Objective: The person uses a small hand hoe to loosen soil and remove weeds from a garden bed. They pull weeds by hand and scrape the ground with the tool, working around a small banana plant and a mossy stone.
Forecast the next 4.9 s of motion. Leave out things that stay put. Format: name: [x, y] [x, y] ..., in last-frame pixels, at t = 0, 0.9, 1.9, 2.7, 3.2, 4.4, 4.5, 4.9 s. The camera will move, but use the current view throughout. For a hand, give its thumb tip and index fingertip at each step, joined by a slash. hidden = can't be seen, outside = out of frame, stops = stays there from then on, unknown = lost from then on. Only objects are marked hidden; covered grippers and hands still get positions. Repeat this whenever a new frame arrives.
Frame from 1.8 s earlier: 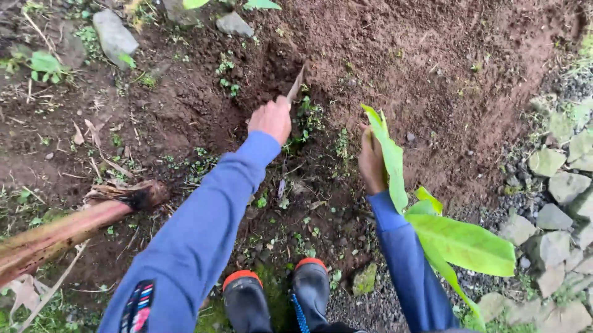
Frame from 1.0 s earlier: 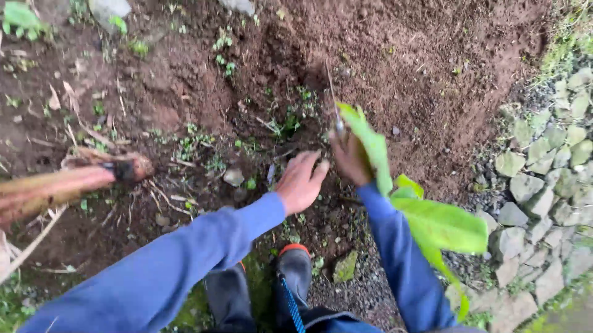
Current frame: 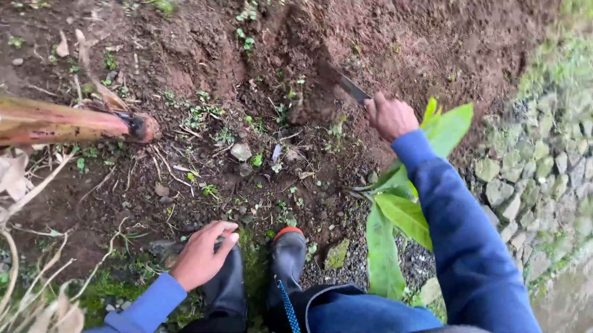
metal knife with wooden handle: [358, 93] [332, 143] [304, 127] [337, 36] [344, 46] [351, 89] [338, 93] [362, 56]
left hand: [235, 237]/[237, 229] [276, 253]/[276, 244] [260, 247]/[259, 242] [239, 230]/[240, 226] [245, 231]/[245, 228] [247, 234]/[247, 228] stops
right hand: [368, 100]/[377, 112] [336, 147]/[332, 166] [322, 146]/[320, 149] [349, 44]/[357, 57] [346, 65]/[355, 69] [367, 122]/[372, 118] [370, 127]/[375, 125] [365, 70]/[377, 77]

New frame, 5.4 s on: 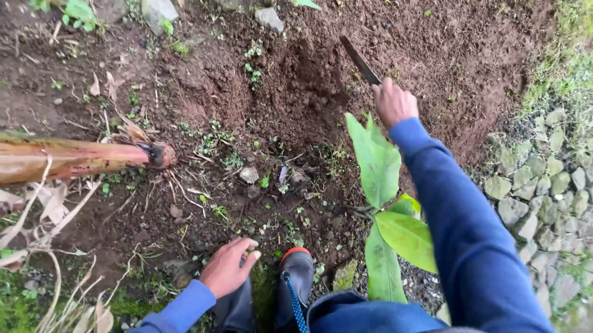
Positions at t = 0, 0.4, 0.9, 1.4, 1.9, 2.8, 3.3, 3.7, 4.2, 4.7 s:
metal knife with wooden handle: [369, 75] [360, 95] [324, 109] [346, 103] [362, 98] [323, 113] [262, 125] [213, 136] [236, 146] [221, 146]
left hand: [258, 253]/[257, 247] [256, 255]/[256, 251] [252, 255]/[252, 248] [253, 251]/[252, 248] [253, 246]/[252, 241] [264, 218]/[264, 211] [226, 146]/[220, 148] [212, 148]/[211, 159] [232, 159]/[226, 172] [215, 156]/[210, 169]
right hand: [377, 93]/[382, 92] [371, 104]/[379, 116] [332, 121]/[342, 130] [351, 116]/[366, 113] [373, 107]/[392, 110] [323, 126]/[339, 130] [289, 165]/[298, 149] [301, 155]/[307, 150] [311, 155]/[314, 151] [305, 158]/[309, 152]

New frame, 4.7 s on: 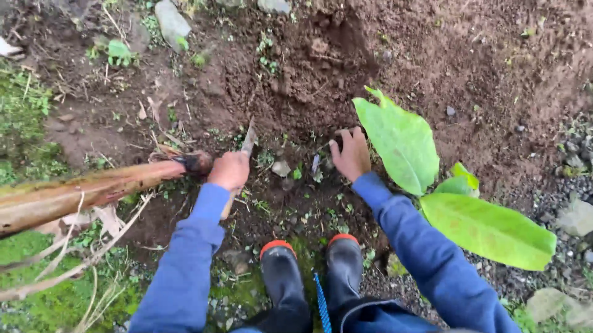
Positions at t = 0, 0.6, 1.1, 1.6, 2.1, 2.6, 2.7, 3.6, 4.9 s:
metal knife with wooden handle: [247, 144] [216, 113] [229, 86] [262, 75] [278, 87] [287, 84] [286, 85] [305, 70] [245, 95]
left hand: [243, 155]/[242, 167] [218, 132]/[220, 144] [229, 101]/[230, 114] [256, 99]/[252, 112] [276, 106]/[272, 118] [277, 103]/[272, 112] [279, 102]/[276, 114] [290, 79]/[287, 95] [237, 107]/[238, 120]
right hand: [333, 142]/[338, 135] [329, 140]/[337, 133] [331, 139]/[337, 134] [331, 138]/[335, 133] [335, 137]/[336, 134] [333, 137]/[335, 132] [334, 134]/[335, 130] [336, 135]/[336, 131] [326, 103]/[326, 92]

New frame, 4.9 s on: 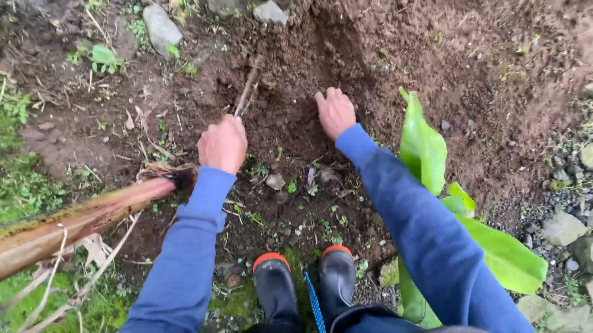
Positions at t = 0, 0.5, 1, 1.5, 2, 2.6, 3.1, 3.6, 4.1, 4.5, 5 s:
metal knife with wooden handle: [242, 105] [244, 122] [224, 129] [212, 134] [214, 111] [275, 142] [272, 132] [255, 125] [257, 152] [246, 187] [244, 196]
small green leafy weed: [292, 186] [292, 186] [292, 186] [292, 186] [292, 186] [292, 186] [292, 186] [292, 186] [292, 186] [292, 185] [318, 143]
left hand: [233, 119]/[234, 131] [243, 144]/[239, 152] [225, 151]/[225, 163] [215, 155]/[216, 164] [208, 131]/[211, 137] [273, 166]/[272, 172] [272, 147]/[265, 154] [255, 143]/[251, 157] [254, 166]/[252, 177] [245, 200]/[241, 210] [241, 211]/[241, 216]
right hand: [324, 112]/[323, 100] [312, 114]/[321, 93] [319, 134]/[330, 108] [313, 149]/[317, 138] [321, 160]/[331, 140] [312, 151]/[316, 135] [341, 111]/[347, 73] [349, 91]/[351, 84] [339, 108]/[331, 93] [283, 195]/[294, 184] [326, 173]/[321, 164]

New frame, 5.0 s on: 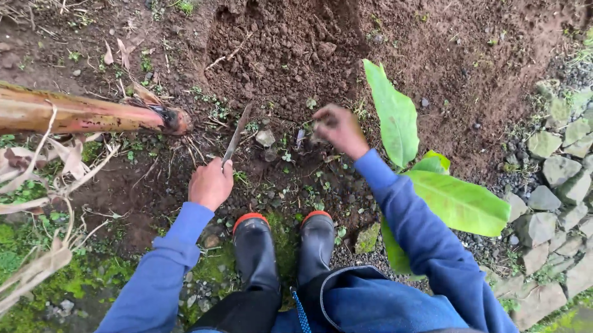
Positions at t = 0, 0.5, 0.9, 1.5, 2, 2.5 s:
yellow-green weed tuft: [361, 113] [361, 113] [361, 113] [347, 102] [331, 165] [318, 179]
right hand: [317, 132]/[313, 122] [286, 157]/[285, 155] [347, 120]/[362, 103] [356, 114]/[350, 101] [331, 174]/[328, 173] [349, 136]/[352, 127]

